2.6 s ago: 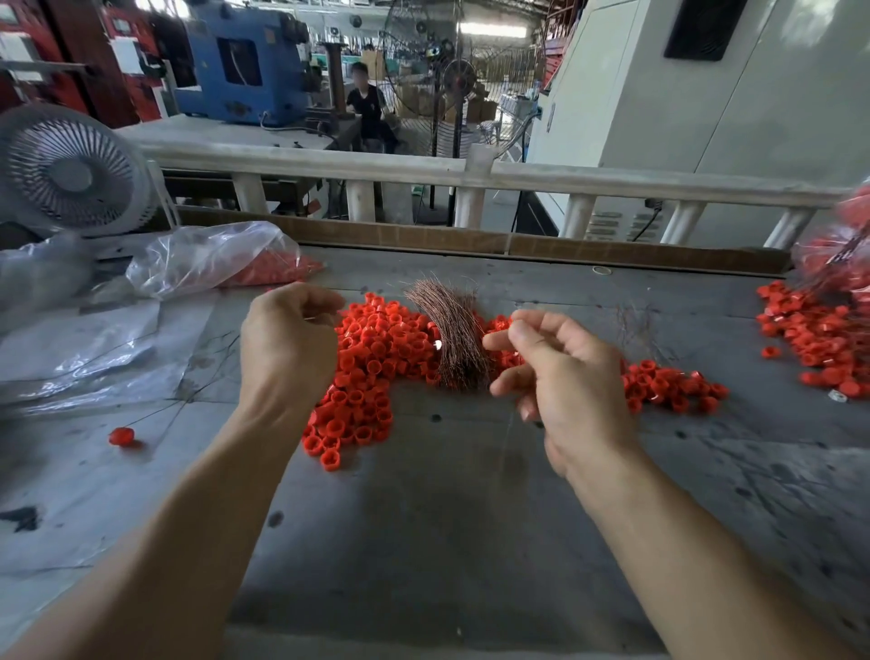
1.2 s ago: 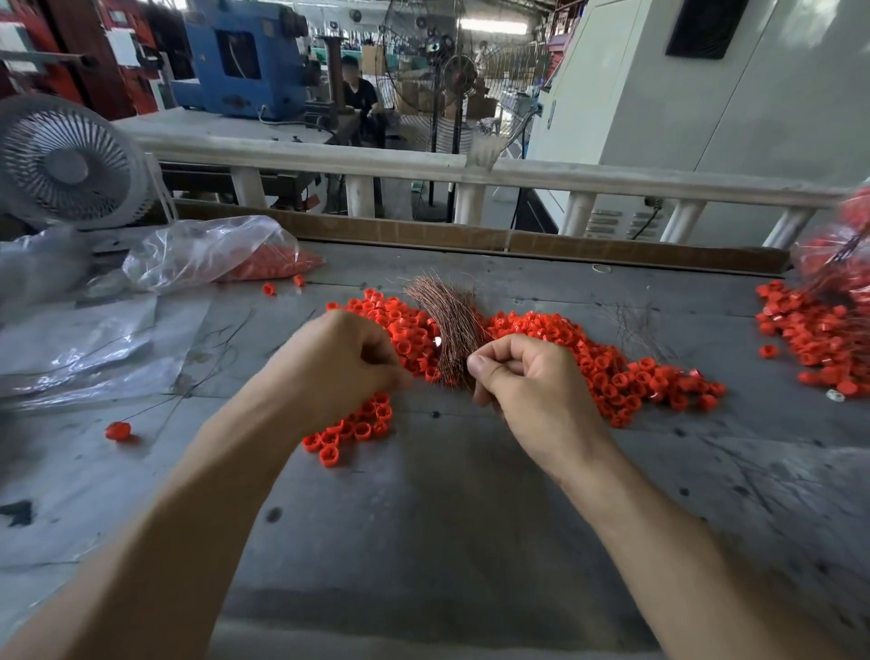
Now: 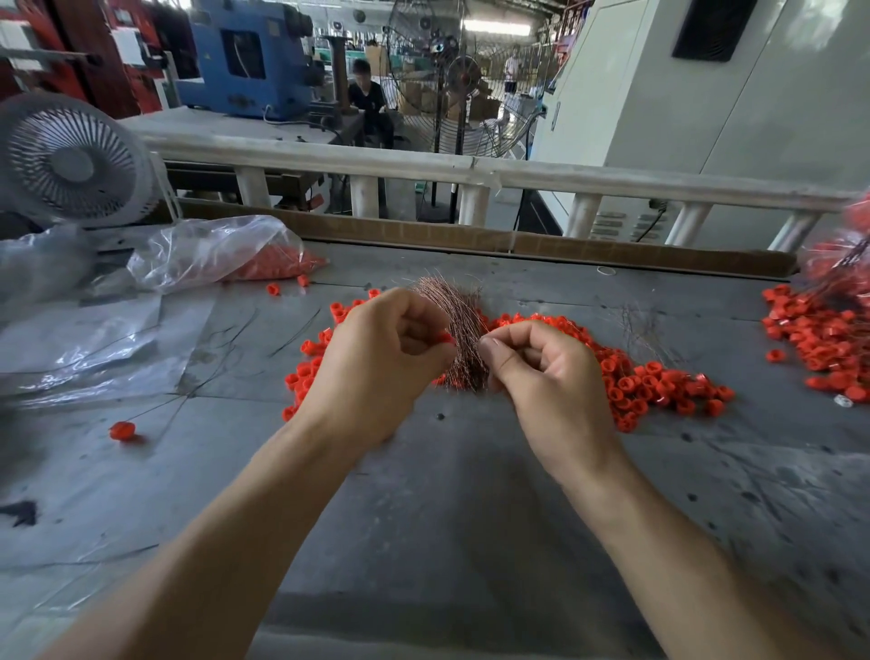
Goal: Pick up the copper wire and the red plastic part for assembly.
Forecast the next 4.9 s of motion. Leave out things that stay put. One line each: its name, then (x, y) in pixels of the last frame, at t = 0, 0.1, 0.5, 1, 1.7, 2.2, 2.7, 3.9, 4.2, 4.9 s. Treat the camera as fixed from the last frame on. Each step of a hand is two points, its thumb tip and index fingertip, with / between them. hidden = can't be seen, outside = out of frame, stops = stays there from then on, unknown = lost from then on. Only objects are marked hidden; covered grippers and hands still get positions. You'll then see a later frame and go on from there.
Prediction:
red plastic cup-shaped seal body: (446, 336) (449, 333) (460, 328) (467, 331) (474, 338) (468, 327) (467, 330) (474, 332) (474, 331) (464, 318)
left hand: (451, 352)/(447, 329) (456, 349)/(455, 324) (460, 346)/(472, 311) (463, 349)/(474, 321) (461, 348)/(468, 330) (466, 345)/(464, 325) (466, 350)/(461, 327) (459, 339)/(477, 322) (458, 340)/(478, 325) (448, 325)/(463, 318)
right hand: (485, 340)/(482, 351) (489, 335)/(484, 346) (484, 334)/(481, 342) (481, 339)/(479, 343) (492, 328)/(489, 334) (484, 334)/(482, 340) (482, 337)/(478, 345) (493, 337)/(486, 342) (510, 341)/(490, 336) (486, 365)/(458, 347)

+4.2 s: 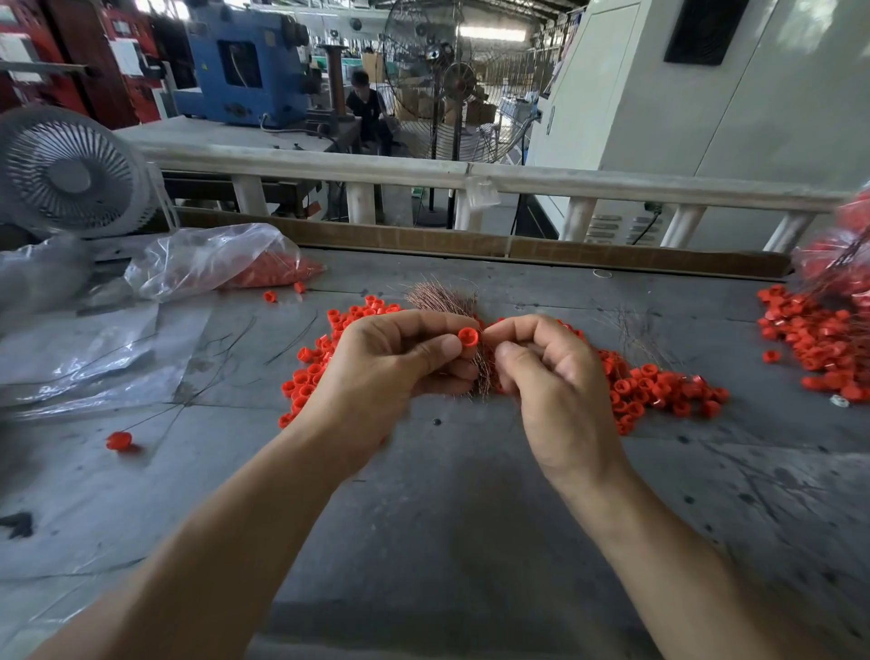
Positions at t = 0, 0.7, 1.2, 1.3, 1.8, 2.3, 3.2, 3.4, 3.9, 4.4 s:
red plastic cup-shaped seal body: (468, 336) (458, 323) (451, 323) (452, 323) (455, 327) (455, 329) (456, 330) (457, 331) (468, 336) (467, 332)
left hand: (452, 345)/(471, 331) (442, 331)/(457, 323) (437, 330)/(453, 322) (438, 330)/(452, 324) (441, 333)/(456, 329) (442, 333)/(456, 329) (445, 335)/(457, 331) (445, 336)/(457, 331) (456, 340)/(468, 335) (455, 337)/(467, 333)
right hand: (504, 345)/(485, 341) (480, 370)/(453, 352) (568, 360)/(569, 368) (555, 368)/(561, 376) (550, 374)/(550, 384) (559, 374)/(557, 381) (528, 377)/(541, 385) (538, 376)/(545, 387) (498, 342)/(497, 337) (494, 339)/(486, 334)

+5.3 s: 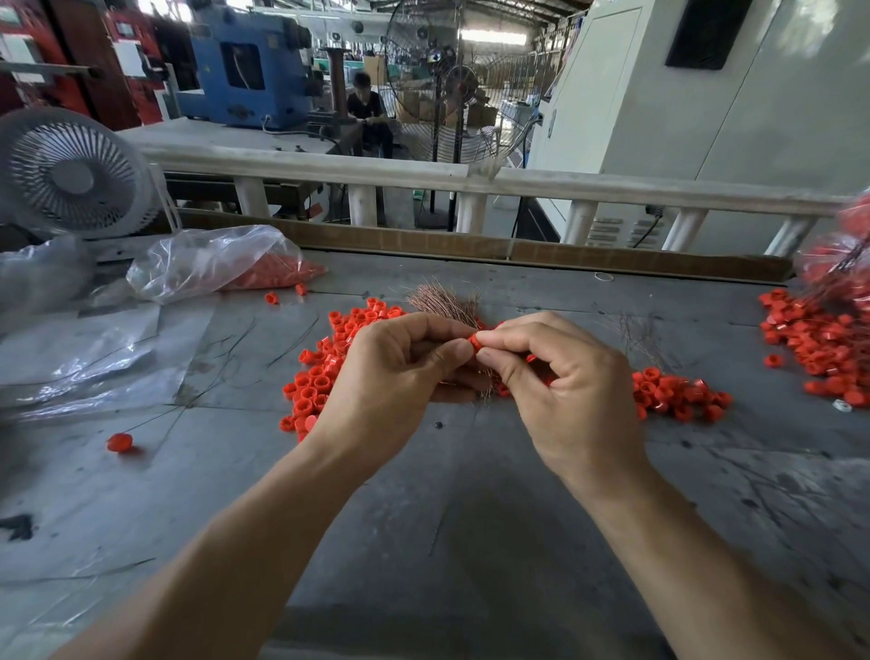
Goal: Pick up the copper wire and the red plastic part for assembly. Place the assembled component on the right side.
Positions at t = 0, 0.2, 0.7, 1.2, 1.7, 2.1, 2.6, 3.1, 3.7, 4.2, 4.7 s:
thin copper wire: (459, 442) (459, 441) hidden hidden hidden (482, 331) (478, 330) (463, 353) (455, 345) (430, 337) (470, 317)
red plastic cup-shaped seal body: (474, 343) (474, 339) (476, 343) (482, 344) (472, 332) hidden hidden hidden hidden (471, 387) hidden
red plastic seal insert: (477, 339) (476, 335) (477, 337) (483, 340) (472, 326) hidden hidden hidden hidden (471, 386) hidden
left hand: (464, 347)/(477, 339) (465, 344)/(476, 337) (465, 348)/(480, 348) (461, 341)/(479, 358) (460, 335)/(468, 336) (487, 354)/(487, 345) (466, 337)/(474, 351) (458, 344)/(460, 357) (452, 330)/(447, 329) (406, 310)/(395, 311) (401, 307)/(416, 317)
right hand: (486, 350)/(483, 339) (482, 351)/(480, 338) (483, 349)/(482, 338) (500, 346)/(491, 342) (482, 336)/(479, 302) (488, 333)/(482, 376) (466, 356)/(473, 389) (458, 366)/(451, 365) (468, 368)/(447, 367) (474, 374)/(448, 385) (534, 330)/(529, 327)

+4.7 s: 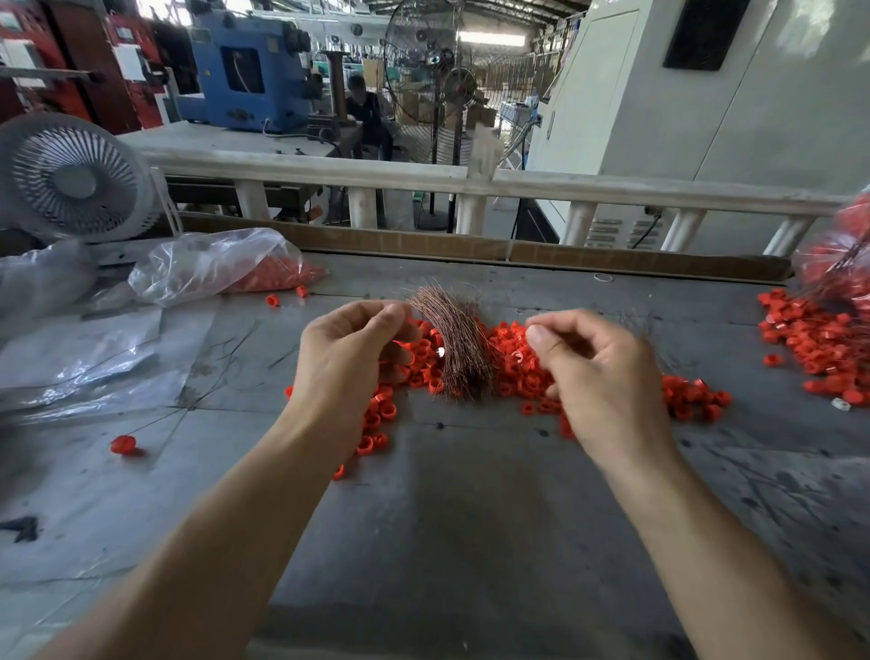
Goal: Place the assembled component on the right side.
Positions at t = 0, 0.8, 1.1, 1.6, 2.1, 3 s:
left hand: (400, 308)/(415, 317) (426, 332)/(438, 342) (426, 336)/(438, 346) (422, 353)/(430, 361) (400, 349)/(388, 337) (406, 321)/(409, 344)
right hand: (532, 329)/(527, 327) (658, 368)/(671, 370) (598, 344)/(595, 352) (492, 390)/(501, 371) (488, 377)/(491, 364) (533, 371)/(553, 406)

